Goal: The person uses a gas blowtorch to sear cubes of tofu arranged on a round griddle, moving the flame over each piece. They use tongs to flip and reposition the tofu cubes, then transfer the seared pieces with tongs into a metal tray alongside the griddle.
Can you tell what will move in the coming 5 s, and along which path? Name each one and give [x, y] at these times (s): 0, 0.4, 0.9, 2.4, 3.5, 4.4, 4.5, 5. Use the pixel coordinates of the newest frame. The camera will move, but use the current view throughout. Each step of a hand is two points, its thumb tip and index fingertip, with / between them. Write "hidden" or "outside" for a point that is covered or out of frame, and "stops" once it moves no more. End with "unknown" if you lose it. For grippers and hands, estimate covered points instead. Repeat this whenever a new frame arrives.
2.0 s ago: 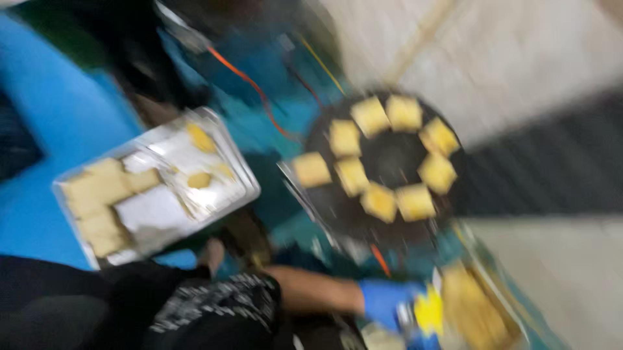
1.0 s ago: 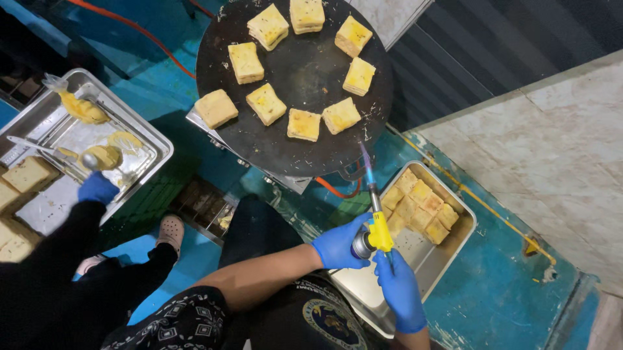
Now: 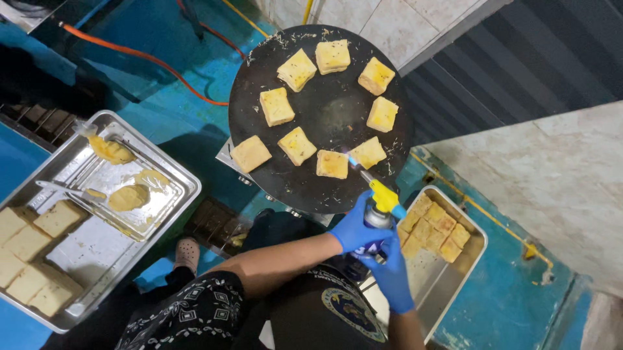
gas blowtorch with blue canister and yellow head: [377, 220] [360, 233] [355, 228] [370, 231] [377, 218] [376, 222] [373, 227] [336, 236]
left hand: [390, 237]/[373, 191] [350, 236]/[348, 214] [258, 205]/[250, 202] [240, 230]/[228, 226] [250, 252]/[236, 241] [239, 272]/[225, 263] [237, 273]/[224, 266] [233, 262]/[221, 250]
right hand: [364, 253]/[384, 228] [344, 250]/[379, 218] [340, 244]/[370, 212] [357, 246]/[381, 214] [362, 234]/[385, 206] [361, 238]/[386, 207] [359, 245]/[385, 214] [323, 255]/[355, 226]

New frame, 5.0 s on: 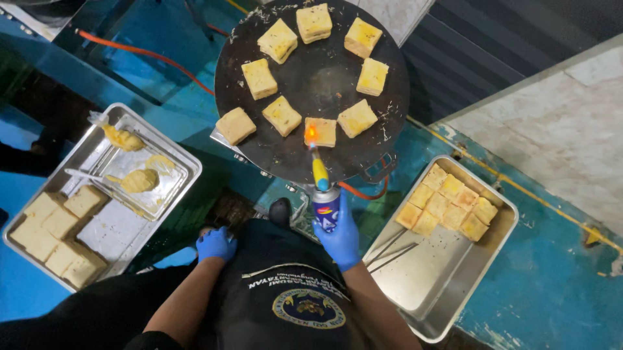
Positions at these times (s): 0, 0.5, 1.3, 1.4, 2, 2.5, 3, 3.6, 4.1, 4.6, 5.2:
gas blowtorch with blue canister and yellow head: [326, 203] [343, 206] [349, 189] [342, 191] [357, 192] [379, 162] [382, 171] [385, 177] [393, 181] [396, 184] [384, 201]
left hand: [237, 238]/[227, 228] [246, 217]/[239, 203] [249, 208]/[243, 204] [249, 208]/[243, 205] [250, 213]/[238, 207] [249, 225]/[233, 217] [251, 224]/[233, 215] [255, 214]/[235, 205] [260, 206]/[244, 197] [270, 204]/[257, 199] [269, 207]/[255, 197]
right hand: [314, 223]/[345, 192] [326, 221]/[362, 195] [330, 206]/[364, 176] [327, 210]/[358, 176] [347, 217]/[372, 174] [368, 181]/[393, 145] [370, 188]/[396, 154] [371, 193]/[401, 163] [377, 198]/[410, 170] [380, 199]/[411, 174] [370, 216]/[397, 190]

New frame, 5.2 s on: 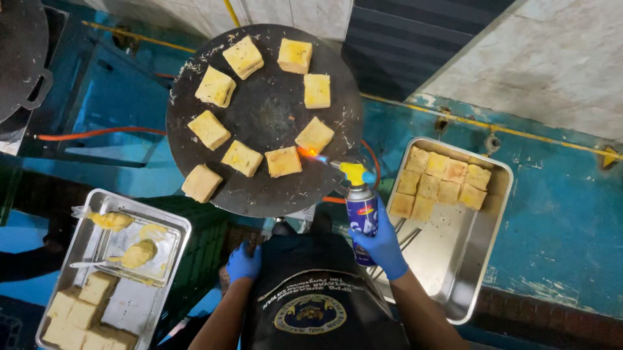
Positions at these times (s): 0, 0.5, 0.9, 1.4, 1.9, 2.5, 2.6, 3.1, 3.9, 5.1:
gas blowtorch with blue canister and yellow head: [362, 211] [370, 199] [377, 192] [361, 156] [354, 110] [364, 112] [362, 116] [370, 119] stops
left hand: [261, 242]/[247, 236] [264, 239]/[248, 231] [266, 238]/[250, 230] [251, 242]/[236, 241] [241, 252]/[228, 254] [234, 249]/[220, 251] [232, 248]/[219, 250] [232, 243]/[217, 244] [238, 242]/[229, 245] [240, 244]/[226, 242]
right hand: [353, 230]/[372, 195] [360, 217]/[378, 188] [366, 211]/[382, 180] [353, 174]/[370, 138] [345, 129]/[360, 92] [354, 132]/[368, 99] [353, 133]/[366, 101] [359, 136]/[374, 103] [359, 142]/[377, 111] [361, 130]/[371, 109]

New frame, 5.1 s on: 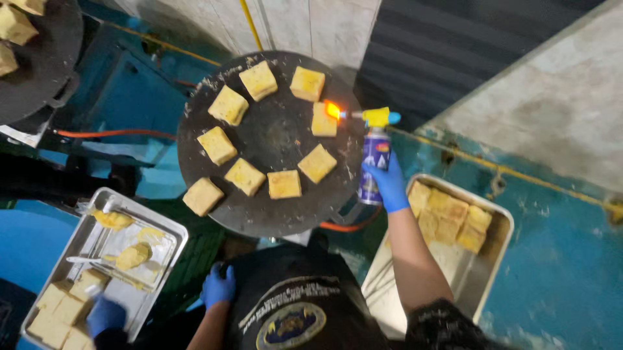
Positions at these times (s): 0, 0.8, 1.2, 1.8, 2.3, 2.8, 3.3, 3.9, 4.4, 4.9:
gas blowtorch with blue canister and yellow head: [376, 156] [332, 183] [348, 157] [329, 117] [344, 110] [342, 106] [338, 116] [350, 114] [325, 142] [298, 138]
left hand: [233, 262]/[220, 258] [237, 252]/[219, 246] [238, 253]/[222, 247] [223, 264]/[212, 264] [229, 261]/[213, 256] [223, 252]/[209, 251] [228, 259]/[216, 257] [222, 264]/[212, 262] stops
right hand: [364, 164]/[377, 145] [327, 205]/[350, 166] [335, 177]/[363, 143] [319, 137]/[339, 104] [319, 117]/[329, 88] [326, 115]/[338, 87] [324, 130]/[348, 95] [335, 128]/[361, 97] [322, 164]/[341, 124] [308, 160]/[307, 119]

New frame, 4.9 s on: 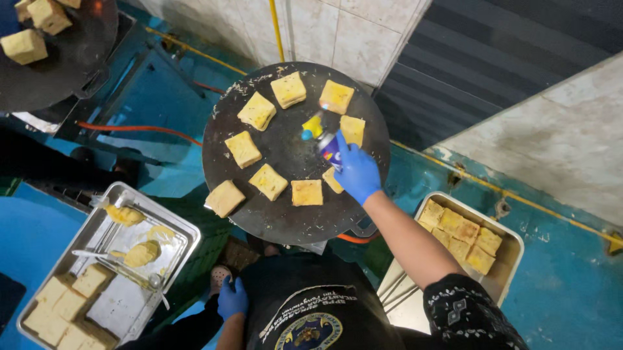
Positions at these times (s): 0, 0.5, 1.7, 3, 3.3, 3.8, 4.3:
gas blowtorch with blue canister and yellow head: [330, 149] [336, 149] [328, 94] [331, 121] [321, 110] [339, 123] [314, 138]
left hand: [239, 274]/[226, 271] [240, 269]/[226, 267] [232, 276]/[221, 276] [220, 275]/[210, 275] [225, 276]/[213, 276] [237, 261]/[228, 258] [240, 262]/[227, 256]
right hand: [337, 171]/[341, 131] [343, 169]/[344, 130] [315, 110]/[328, 77] [320, 137]/[335, 103] [310, 126]/[328, 93] [324, 134]/[345, 110] [302, 149]/[324, 123]

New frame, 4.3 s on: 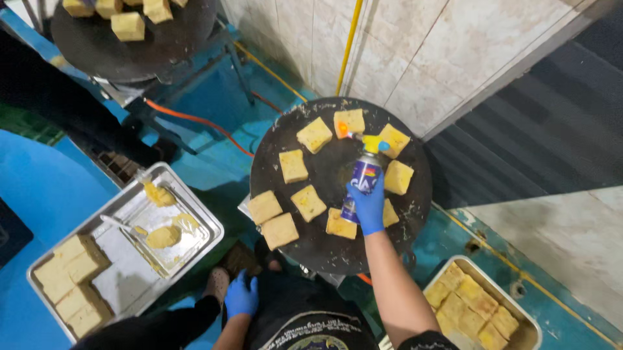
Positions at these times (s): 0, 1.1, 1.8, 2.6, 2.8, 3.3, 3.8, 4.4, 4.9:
gas blowtorch with blue canister and yellow head: [363, 177] [347, 185] [342, 187] [341, 175] [345, 165] [338, 171] [357, 178] [341, 213] [336, 200]
left hand: [256, 275]/[245, 265] [241, 282]/[230, 276] [233, 277]/[222, 270] [222, 288]/[213, 280] [224, 286]/[216, 277] [223, 288]/[214, 279] [227, 285]/[217, 276] [233, 271]/[224, 265] [223, 290]/[213, 284]
right hand: [349, 184]/[376, 166] [335, 197]/[355, 172] [330, 199]/[352, 174] [328, 186]/[348, 162] [332, 177]/[354, 152] [326, 183]/[347, 158] [344, 189]/[364, 168] [329, 228]/[348, 198] [325, 216]/[344, 186]

